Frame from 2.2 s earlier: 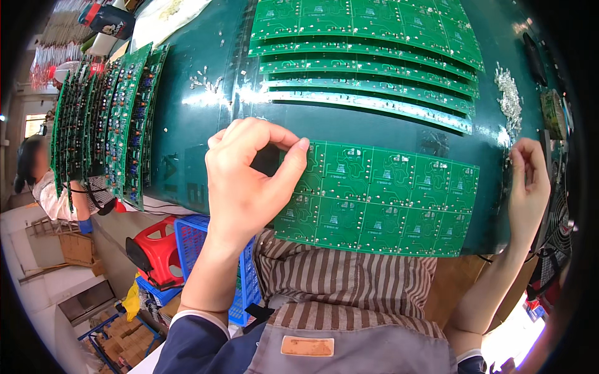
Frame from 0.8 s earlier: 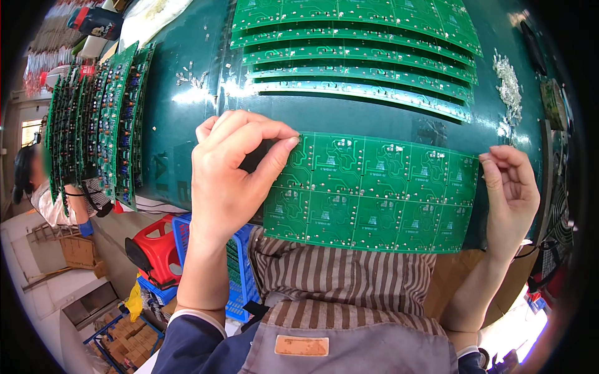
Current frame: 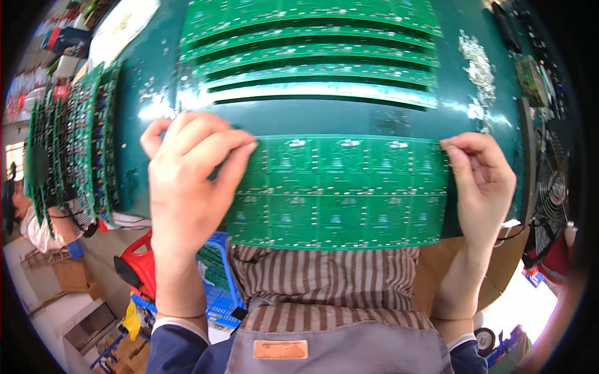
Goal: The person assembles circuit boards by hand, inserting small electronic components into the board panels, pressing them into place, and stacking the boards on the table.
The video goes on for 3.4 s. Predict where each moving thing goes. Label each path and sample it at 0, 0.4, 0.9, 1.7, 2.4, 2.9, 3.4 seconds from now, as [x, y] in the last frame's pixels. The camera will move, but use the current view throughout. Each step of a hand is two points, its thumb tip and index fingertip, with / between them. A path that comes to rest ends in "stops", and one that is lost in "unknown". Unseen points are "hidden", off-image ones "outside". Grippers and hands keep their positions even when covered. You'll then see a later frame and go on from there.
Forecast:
left hand: [240, 147]/[240, 142] [244, 150]/[245, 142] [190, 126]/[185, 114] [151, 97]/[148, 93] [174, 109]/[172, 99] [172, 103]/[171, 86] [230, 140]/[229, 115]
right hand: [450, 149]/[451, 139] [442, 145]/[444, 139] [435, 145]/[442, 142] [435, 153]/[439, 143] [481, 114]/[485, 113] [495, 125]/[495, 122] [445, 193]/[450, 187]

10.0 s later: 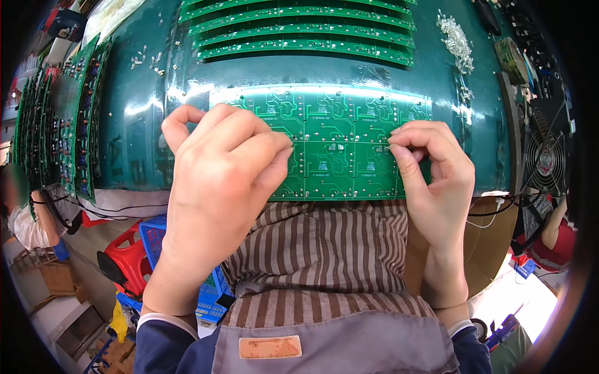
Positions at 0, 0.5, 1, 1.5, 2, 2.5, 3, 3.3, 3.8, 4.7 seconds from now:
left hand: [271, 154]/[276, 149] [219, 143]/[211, 136] [150, 77]/[145, 73] [143, 86]/[145, 83] [157, 88]/[157, 72] [157, 93]/[155, 85] [161, 112]/[160, 103] [211, 162]/[214, 153] [219, 152]/[217, 146] [227, 147]/[215, 152]
right hand: [397, 146]/[398, 141] [410, 179]/[409, 171] [403, 153]/[401, 148] [397, 150]/[398, 145] [400, 151]/[396, 147] [399, 151]/[398, 142] [393, 154]/[395, 148] [404, 161]/[406, 154] [478, 112]/[480, 107] [480, 116]/[483, 112]

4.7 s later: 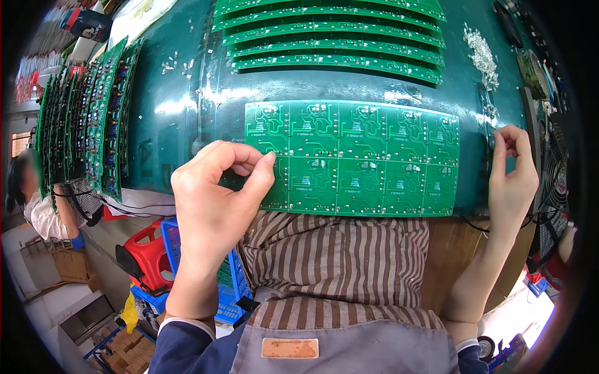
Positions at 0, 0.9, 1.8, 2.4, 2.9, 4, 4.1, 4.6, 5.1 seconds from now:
green circuit board panel: [356, 159] [356, 159] [356, 159] [356, 159] [351, 168] outside outside stops
green circuit board panel: [101, 112] [101, 112] [101, 112] [101, 112] [101, 112] [85, 104] [74, 97] [357, 161] [390, 192]
left hand: [266, 159]/[254, 163] [275, 165]/[270, 157] [265, 172]/[263, 158] [136, 148]/[127, 134] [98, 139]/[86, 133] [93, 127]/[66, 120] [87, 131]/[58, 117] [314, 218]/[347, 129] [340, 245]/[385, 145]
right hand: [499, 137]/[502, 133] [455, 167]/[456, 164] [446, 171]/[451, 170] [452, 178]/[458, 157] [383, 244]/[367, 116] outside outside [492, 118]/[496, 111] [513, 129]/[517, 133]

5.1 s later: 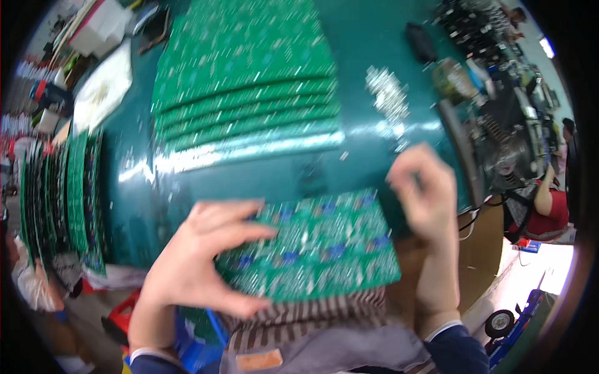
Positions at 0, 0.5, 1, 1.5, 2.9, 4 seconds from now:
green circuit board panel: [304, 249] [280, 207] [291, 228] [273, 229] stops
left hand: [254, 297]/[265, 233] [227, 193]/[235, 181] [222, 217]/[229, 203] [132, 176]/[130, 172] [221, 203]/[221, 199] [213, 199]/[212, 194]
right hand: [391, 174]/[396, 175] [382, 188]/[384, 184] [365, 206]/[368, 200] [280, 200]/[273, 196] [296, 183]/[287, 170] [297, 183]/[300, 179]

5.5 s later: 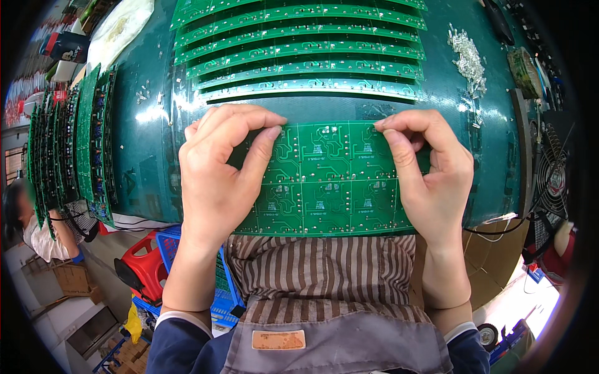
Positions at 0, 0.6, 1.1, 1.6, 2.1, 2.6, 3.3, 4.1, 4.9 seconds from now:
left hand: [265, 128]/[268, 121] [265, 138]/[273, 133] [256, 140]/[263, 127] [142, 109]/[140, 106] [147, 103]/[143, 103] [177, 122]/[182, 105] [196, 137]/[197, 123] [219, 138]/[214, 135] [213, 149]/[213, 143]
right hand: [389, 130]/[391, 129] [395, 121]/[397, 117] [384, 125]/[387, 120] [390, 133]/[392, 128] [384, 129]/[387, 126] [387, 133]/[389, 130] [476, 98]/[479, 98] [408, 159]/[411, 157] [409, 158]/[411, 153]

